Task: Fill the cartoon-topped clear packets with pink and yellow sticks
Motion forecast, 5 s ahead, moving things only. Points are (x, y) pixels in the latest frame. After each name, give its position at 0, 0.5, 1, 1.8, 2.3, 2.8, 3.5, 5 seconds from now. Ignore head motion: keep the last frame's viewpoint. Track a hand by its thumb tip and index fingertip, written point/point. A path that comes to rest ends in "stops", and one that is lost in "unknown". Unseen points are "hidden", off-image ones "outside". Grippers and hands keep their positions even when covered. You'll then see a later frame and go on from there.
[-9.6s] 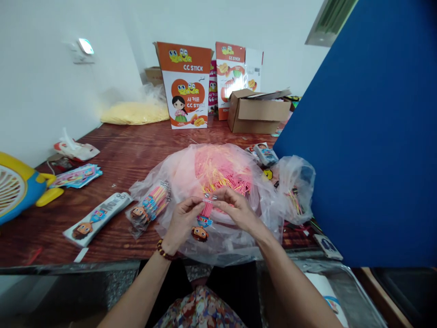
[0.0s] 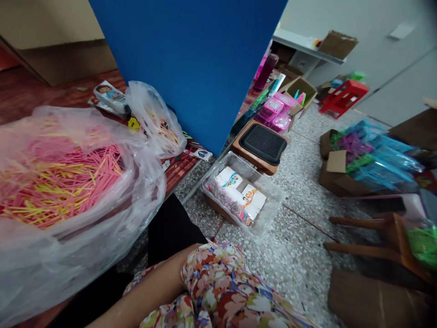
cartoon-topped clear packet: hidden hidden outside (21, 303) (40, 293) (40, 287) (25, 295) (15, 273)
bunch of pink sticks: hidden hidden hidden hidden hidden hidden (94, 165) outside

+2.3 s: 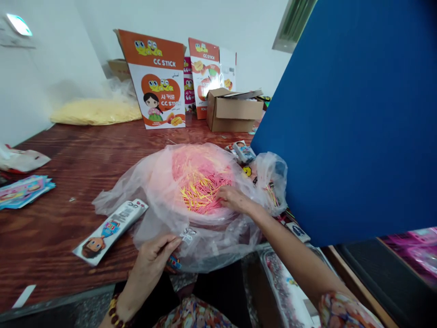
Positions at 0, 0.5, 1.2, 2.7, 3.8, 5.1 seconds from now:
cartoon-topped clear packet: (178, 252) (181, 249) (179, 248) (185, 232) (185, 210) (205, 219)
bunch of pink sticks: hidden hidden (223, 188) (218, 182) (189, 203) (209, 203)
left hand: (179, 243)/(179, 252) (182, 240)/(184, 245) (178, 235)/(180, 241) (190, 216)/(191, 220) (183, 194)/(186, 195) (213, 219)/(207, 216)
right hand: (223, 198)/(220, 201) (215, 201)/(212, 200) (212, 197)/(221, 199) (215, 179)/(210, 180) (199, 199)/(201, 201) (214, 213)/(219, 218)

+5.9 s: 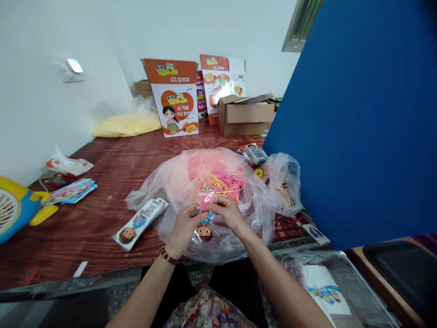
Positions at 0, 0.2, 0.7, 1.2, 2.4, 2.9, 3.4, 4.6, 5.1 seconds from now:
stack of empty cartoon packets: (141, 222) (141, 222) (141, 222) (141, 222) (141, 222) (151, 212) (147, 219) hidden (140, 223)
cartoon-topped clear packet: (206, 215) (201, 219) (196, 229) (190, 230) (168, 226) stops
cartoon-topped clear packet: hidden hidden hidden hidden hidden hidden hidden (157, 225) (187, 234)
bunch of pink sticks: (206, 202) (205, 205) (204, 218) (198, 217) (174, 221) stops
left hand: (211, 214)/(208, 210) (209, 218)/(205, 216) (203, 226)/(202, 232) (200, 229)/(200, 225) (158, 213)/(157, 206) (152, 208)/(147, 205) (149, 205)/(145, 203) (159, 208)/(153, 204) (192, 217)/(189, 217)
right hand: (208, 205)/(213, 208) (210, 191)/(209, 192) (208, 205)/(208, 205) (200, 193)/(204, 195) (223, 204)/(220, 204) (220, 201)/(218, 203) (219, 199)/(220, 200) (221, 198)/(222, 198) (227, 188)/(227, 188)

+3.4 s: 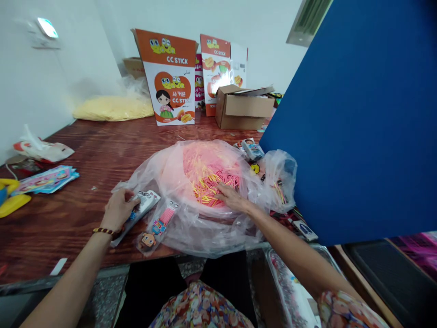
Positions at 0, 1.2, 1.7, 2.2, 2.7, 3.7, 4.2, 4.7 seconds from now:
stack of empty cartoon packets: (137, 212) hidden (128, 217) stops
cartoon-topped clear packet: hidden (149, 222) (181, 231) (189, 229) (194, 230) (203, 221) (209, 207) (198, 208)
bunch of pink and yellow sticks: hidden (223, 189) (229, 184) (224, 185) (211, 196) (226, 186) (219, 198) (207, 195)
left hand: (139, 198)/(134, 195) (151, 203)/(144, 198) (188, 214)/(184, 213) (198, 210)/(195, 211) (205, 211)/(198, 220) (208, 204)/(206, 214) (211, 194)/(212, 197) (200, 192)/(203, 193)
right hand: (214, 194)/(215, 195) (216, 193)/(218, 193) (224, 184)/(224, 183) (218, 187)/(219, 187) (208, 204)/(211, 205) (221, 185)/(216, 188) (214, 174)/(209, 180) (201, 172)/(199, 175)

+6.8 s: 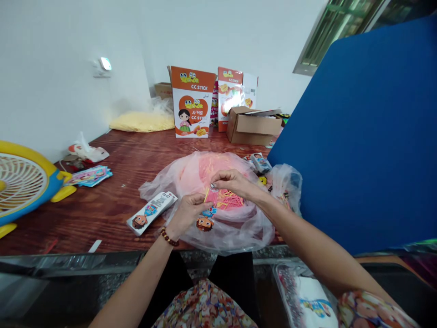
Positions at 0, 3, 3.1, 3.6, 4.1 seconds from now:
cartoon-topped clear packet: (208, 209) (173, 225) stops
bunch of pink and yellow sticks: (212, 198) (180, 215) stops
left hand: (215, 204)/(213, 208) (160, 198)/(154, 195) (159, 197)/(154, 195) (157, 196)/(151, 196) (153, 188)/(147, 188)
right hand: (214, 186)/(213, 188) (229, 203)/(226, 204) (230, 201)/(227, 202) (236, 191)/(236, 196) (235, 192)/(236, 191)

